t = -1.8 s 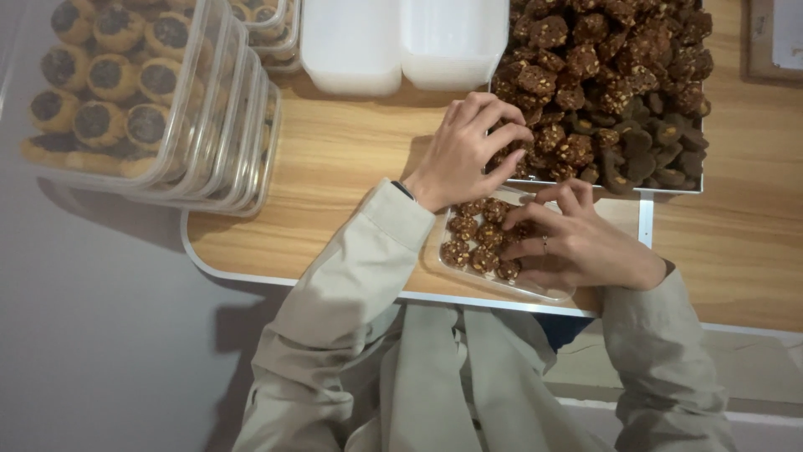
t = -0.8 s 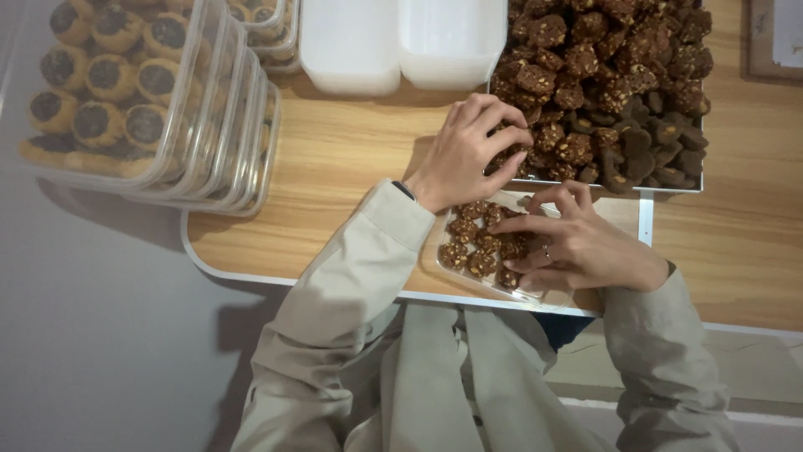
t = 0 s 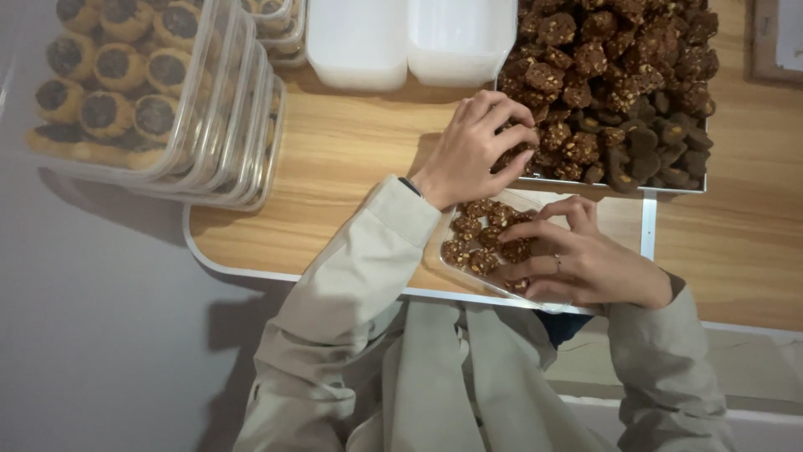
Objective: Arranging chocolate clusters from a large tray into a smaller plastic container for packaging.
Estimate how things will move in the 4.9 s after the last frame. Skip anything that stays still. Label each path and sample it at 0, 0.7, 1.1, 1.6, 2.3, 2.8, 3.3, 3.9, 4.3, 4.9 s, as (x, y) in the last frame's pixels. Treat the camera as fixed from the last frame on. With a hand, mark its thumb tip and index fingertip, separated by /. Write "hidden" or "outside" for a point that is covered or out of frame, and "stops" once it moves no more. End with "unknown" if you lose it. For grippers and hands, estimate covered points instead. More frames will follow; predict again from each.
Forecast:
small clear plastic container: (512, 251) (512, 252) (514, 251) (514, 251) (515, 251) (514, 248) (512, 241) (514, 230) stops
nutty chocolate cluster: (514, 281) (508, 281) (502, 279) (502, 277) (504, 277) (513, 258) stops
left hand: (532, 152)/(533, 139) (532, 152)/(532, 142) (533, 152)/(532, 141) (533, 152)/(533, 142) (534, 151)/(533, 142) (532, 154)/(540, 128) (528, 202)/(507, 184) (521, 192)/(494, 179) (520, 191)/(492, 177) (528, 146)/(520, 138)
right hand: (528, 299)/(503, 278) (525, 296)/(507, 280) (513, 293)/(503, 274) (510, 291)/(502, 275) (508, 291)/(507, 274) (557, 228)/(548, 223) (604, 170)/(595, 176) (613, 167)/(600, 173) (621, 160)/(614, 157) (595, 161)/(601, 147)

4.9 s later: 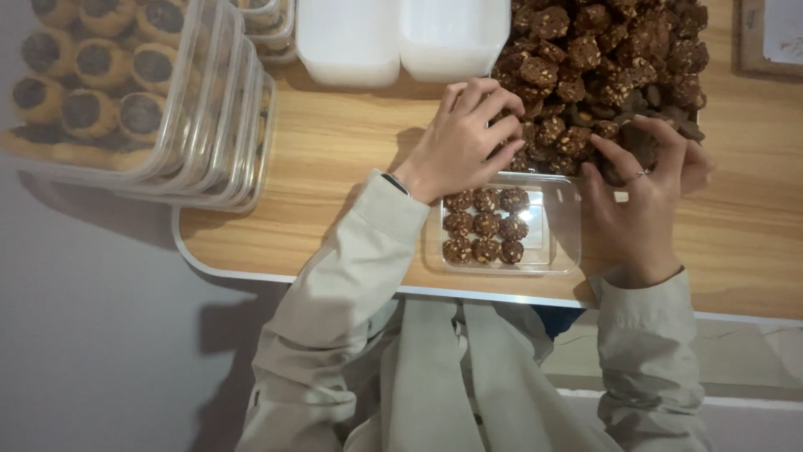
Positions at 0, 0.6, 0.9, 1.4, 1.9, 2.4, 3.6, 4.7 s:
nutty chocolate cluster: (575, 142) (575, 142) (574, 142) (542, 213) (544, 204) stops
left hand: (523, 142)/(514, 134) (512, 125)/(517, 112) (510, 125)/(513, 115) (509, 126)/(513, 119) (511, 129)/(513, 123) (516, 136)/(514, 124) (518, 154)/(520, 126) (499, 143)/(494, 133)
right hand: (590, 156)/(596, 142) (575, 156)/(592, 131) (580, 155)/(593, 128) (553, 234)/(558, 201) (556, 221)/(549, 194) (543, 222)/(549, 192) (589, 153)/(595, 149) (601, 142)/(600, 139)

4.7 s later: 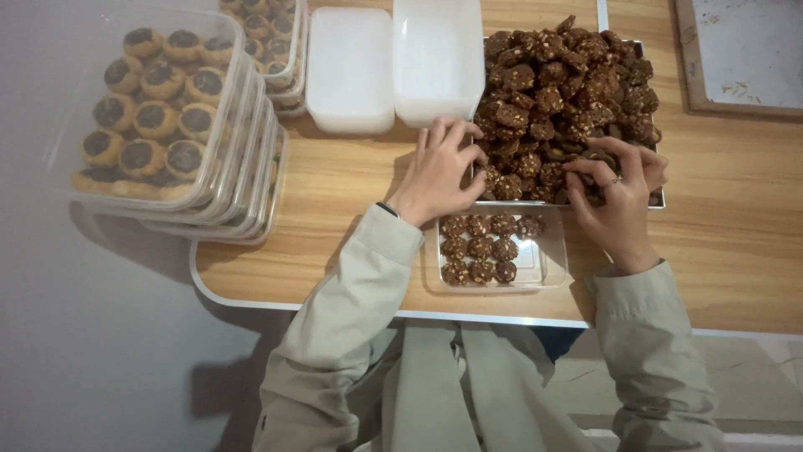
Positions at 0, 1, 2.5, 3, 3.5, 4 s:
left hand: (485, 175)/(480, 167) (505, 180)/(505, 152) (521, 193)/(525, 169) (522, 188)/(526, 182) (521, 188)/(523, 186) (523, 190)/(524, 188)
right hand: (573, 171)/(571, 167) (555, 182)/(556, 176) (539, 190)/(553, 192) (532, 196)/(547, 189) (534, 198)/(541, 174) (534, 202)/(539, 177)

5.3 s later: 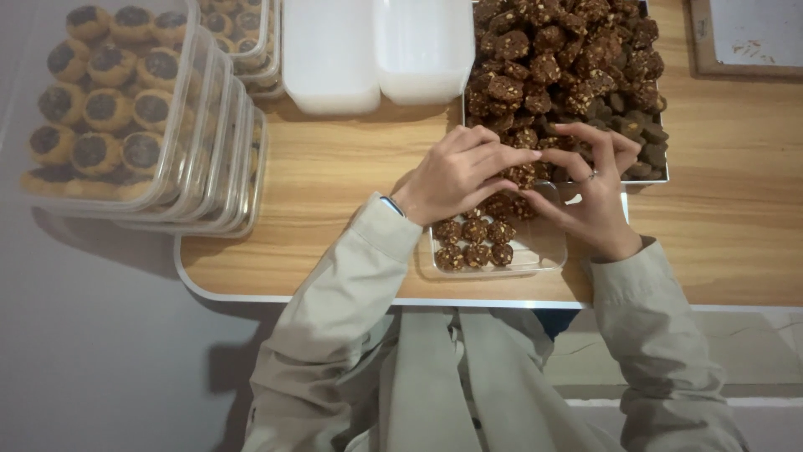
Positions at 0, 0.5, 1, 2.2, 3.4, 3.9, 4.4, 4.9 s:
nutty chocolate cluster: (523, 175) (531, 180) (532, 224) (529, 233) stops
left hand: (520, 189)/(534, 153) (523, 190)/(531, 134) (510, 156)/(514, 115) (504, 153)/(513, 114) (507, 156)/(514, 117) (506, 156)/(514, 118) (502, 153)/(511, 118) (499, 152)/(510, 118)
right hand: (520, 187)/(539, 156) (522, 195)/(541, 167) (529, 245)/(541, 212) (528, 264)/(549, 223) (529, 253)/(532, 220) (533, 227)/(538, 198) (573, 167)/(566, 165) (524, 250)/(520, 196)

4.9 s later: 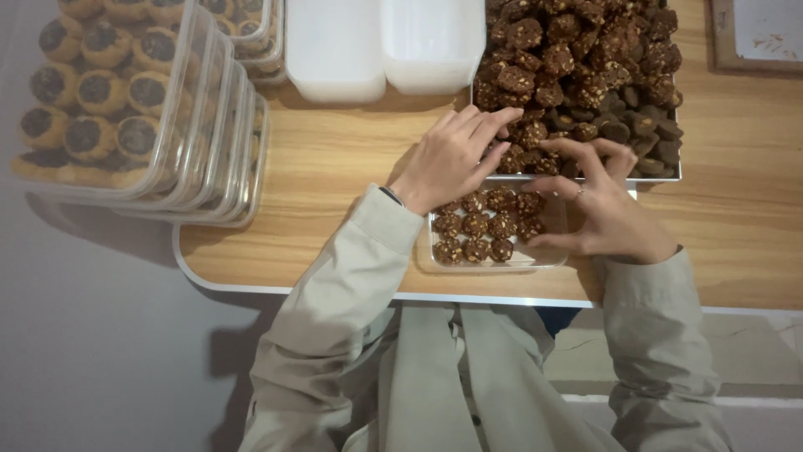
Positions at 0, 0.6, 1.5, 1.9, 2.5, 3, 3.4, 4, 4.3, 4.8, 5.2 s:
nutty chocolate cluster: (529, 229) (530, 231) (530, 229) (551, 202) (542, 129) stops
nutty chocolate cluster: (511, 159) (511, 159) (511, 159) (511, 159) (511, 159) (511, 159) (511, 159) (515, 158) (523, 158) (518, 141) (524, 150)
left hand: (508, 146)/(521, 111) (506, 142)/(516, 108) (504, 144)/(515, 110) (505, 144)/(517, 112) (504, 146)/(516, 122) (503, 150)/(508, 132) (503, 152)/(513, 131) (509, 156)/(522, 136) (516, 165)/(523, 145) (512, 155)/(508, 134) (520, 169)/(514, 144)
right hand: (529, 248)/(528, 192) (532, 258)/(539, 219) (527, 257)/(547, 216) (549, 225)/(558, 190) (536, 140)/(552, 113) (526, 159)/(531, 135) (526, 159)/(527, 139) (524, 170)/(528, 150) (529, 168)/(531, 148) (519, 169)/(534, 135) (516, 163)/(538, 137)

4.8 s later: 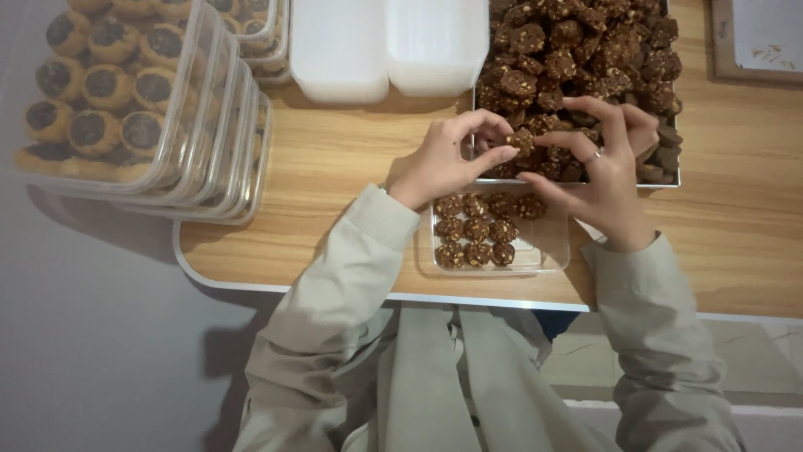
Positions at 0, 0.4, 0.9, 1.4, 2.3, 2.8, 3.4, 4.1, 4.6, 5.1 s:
nutty chocolate cluster: (521, 143) (527, 152) (531, 149) (600, 125) (602, 137) (536, 223) (532, 233) stops
left hand: (515, 158)/(511, 136) (522, 171)/(517, 147) (524, 166)/(528, 123) (517, 157)/(522, 133) (508, 147)/(513, 135) (502, 135)/(506, 129) (507, 139)/(511, 131) (507, 139)/(511, 132) (511, 170)/(511, 150) (509, 149)/(504, 125)
right hand: (521, 171)/(537, 138) (518, 165)/(541, 140) (528, 163)/(543, 137) (617, 136)/(598, 130) (601, 157)/(604, 132) (546, 239)/(554, 215) (539, 248)/(547, 223) (537, 249)/(537, 213) (592, 155)/(592, 147) (579, 155)/(582, 137)

